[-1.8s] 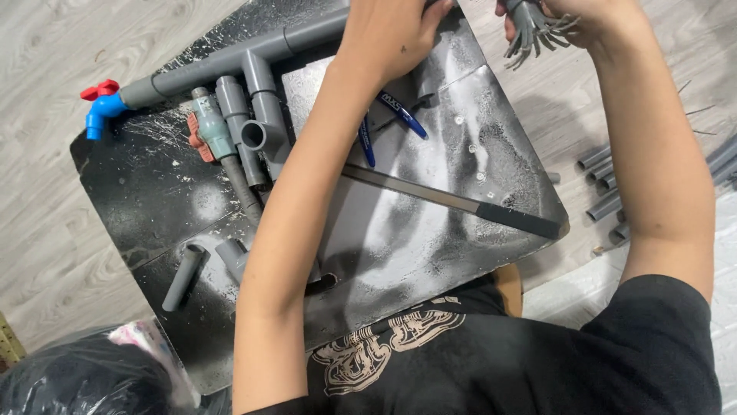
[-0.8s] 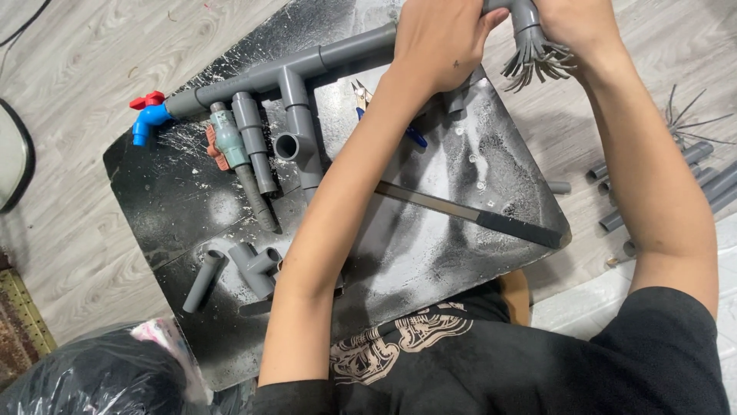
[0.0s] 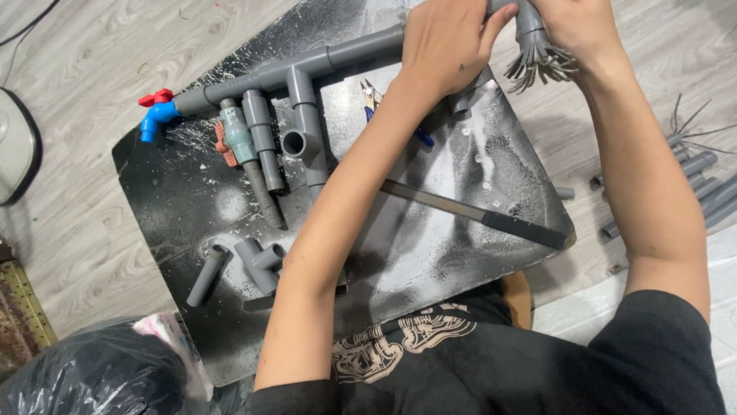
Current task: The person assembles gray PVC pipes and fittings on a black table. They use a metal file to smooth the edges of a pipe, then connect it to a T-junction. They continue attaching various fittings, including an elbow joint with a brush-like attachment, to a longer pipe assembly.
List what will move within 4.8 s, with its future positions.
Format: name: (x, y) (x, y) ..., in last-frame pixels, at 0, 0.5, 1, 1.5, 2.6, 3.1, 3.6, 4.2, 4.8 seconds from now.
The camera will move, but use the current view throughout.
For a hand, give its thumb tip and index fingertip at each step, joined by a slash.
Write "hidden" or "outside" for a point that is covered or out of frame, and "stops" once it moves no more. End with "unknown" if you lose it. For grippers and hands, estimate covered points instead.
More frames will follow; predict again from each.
long gray PVC pipe assembly with blue tap: (348, 53) (329, 49) (342, 48) stops
left hand: (510, 9)/(480, 12) (410, 33)/(413, 17) (453, 50)/(460, 57) (435, 51)/outside (438, 28)/(433, 20) (437, 25)/(426, 26) (438, 23)/(426, 25) (439, 26)/(437, 18) (446, 32)/outside

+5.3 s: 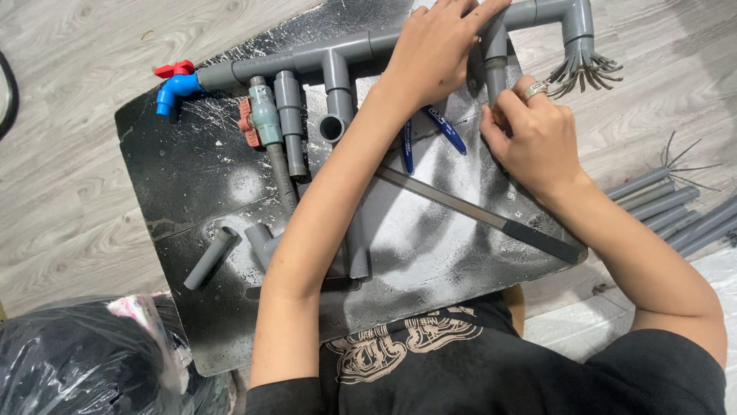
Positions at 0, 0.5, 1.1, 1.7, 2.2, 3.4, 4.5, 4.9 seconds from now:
long gray PVC pipe assembly with blue tap: (373, 44) (373, 45) (373, 47) (320, 56) stops
flat black file: (334, 285) (334, 285) (334, 285) (334, 285) (334, 285) (334, 285) (284, 294) (324, 324)
left hand: (471, 41)/outside (493, 112)/outside (493, 107)/(503, 6) (433, 88)/outside (179, 167)/(161, 127) (284, 234)/(247, 196) (295, 216)/(306, 190) (289, 206)/(292, 180)
right hand: (487, 106)/(506, 118) (499, 114)/(511, 116) (493, 110)/(512, 118) (487, 112)/(505, 100) (470, 102)/(476, 81) (376, 204)/(375, 203) (344, 283)/(340, 278) (352, 270)/(342, 267)

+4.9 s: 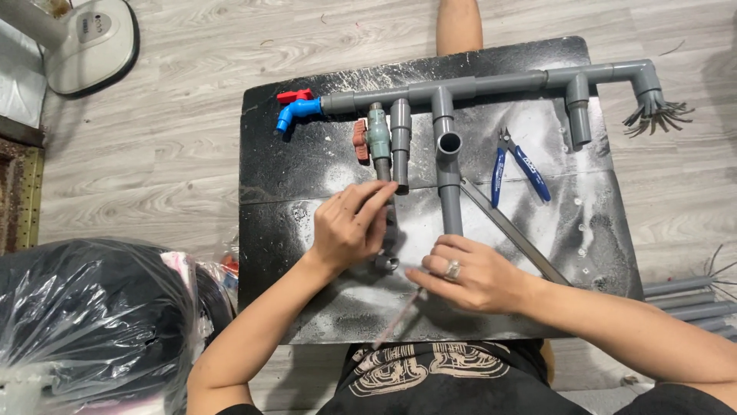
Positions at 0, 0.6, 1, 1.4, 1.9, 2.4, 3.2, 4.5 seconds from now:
flat black file: (400, 315) (435, 181) (428, 206) (429, 235) (430, 257) stops
gray PVC T-junction: (378, 248) (378, 248) (378, 248) (378, 248) (378, 248) (371, 244) (396, 221) (403, 227)
short gray PVC pipe: hidden (369, 184) (369, 196) (365, 199) (360, 202) (355, 206) (351, 217) (355, 229)
small gray PVC pipe stub: (388, 264) (388, 264) (388, 264) (388, 264) (388, 264) (407, 252) (438, 230) (447, 233)
left hand: (382, 207)/(396, 185) (371, 186)/(371, 174) (356, 188)/(364, 178) (385, 214)/(373, 195) (359, 204)/(354, 184) (374, 220)/(366, 188) (387, 222)/(376, 203) (394, 229)/(382, 212)
right hand: (426, 277)/(414, 273) (473, 206)/(462, 186) (462, 231)/(449, 231) (448, 277)/(448, 279) (408, 315)/(396, 279) (413, 279)/(408, 271) (437, 241)/(436, 224) (440, 241)/(441, 218)

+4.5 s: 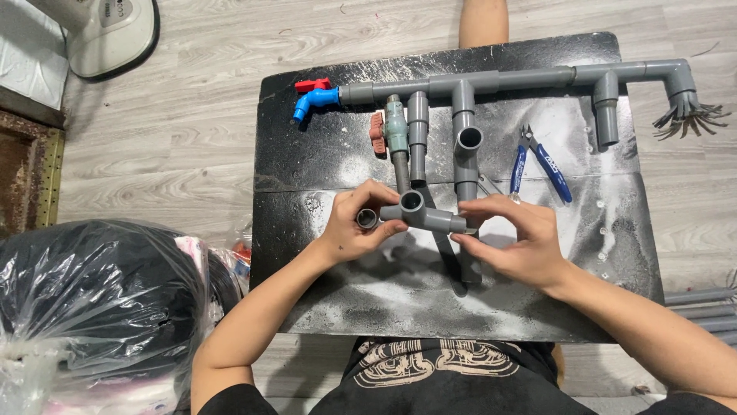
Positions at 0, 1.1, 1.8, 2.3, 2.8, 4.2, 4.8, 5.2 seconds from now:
gray PVC T-junction: (421, 216) (421, 220) (415, 228) (417, 221) (420, 214) (419, 225) (421, 227) (451, 220)
short gray PVC pipe: (367, 219) (381, 232) (370, 231) (370, 226) (363, 217) (366, 227) (365, 229) (357, 206)
small gray PVC pipe stub: (465, 225) (456, 229) (449, 228) (464, 225) (462, 222) hidden hidden hidden
left hand: (410, 220)/(398, 201) (415, 234)/(409, 212) (416, 240)/(416, 205) (411, 226)/(410, 195) (406, 223)/(398, 200) (417, 239)/(404, 216) (411, 239)/(401, 213) (363, 209)/(354, 188)
right hand: (456, 234)/(459, 210) (460, 238)/(452, 237) (461, 234)/(458, 227) (462, 233)/(465, 213) (465, 230)/(465, 222) (473, 241)/(461, 248) (438, 253)/(452, 203) (462, 236)/(469, 216)

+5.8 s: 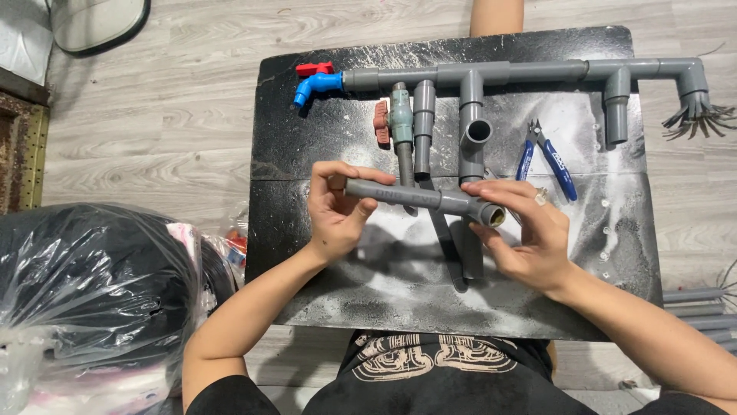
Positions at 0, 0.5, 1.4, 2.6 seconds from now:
long gray PVC pipe assembly with blue tap: (496, 74) (496, 74) (496, 74) (481, 78)
gray PVC T-junction: (466, 206) (452, 223) (445, 243) (616, 170)
short gray PVC pipe: (391, 194) (409, 216) (411, 234) (627, 206)
left hand: (373, 202)/(351, 175) (414, 222)/(425, 201) (432, 256)/(432, 216) (573, 81)/(619, 65)
right hand: (469, 219)/(478, 195) (459, 237)/(453, 222) (450, 254)/(437, 249) (606, 197)/(630, 178)

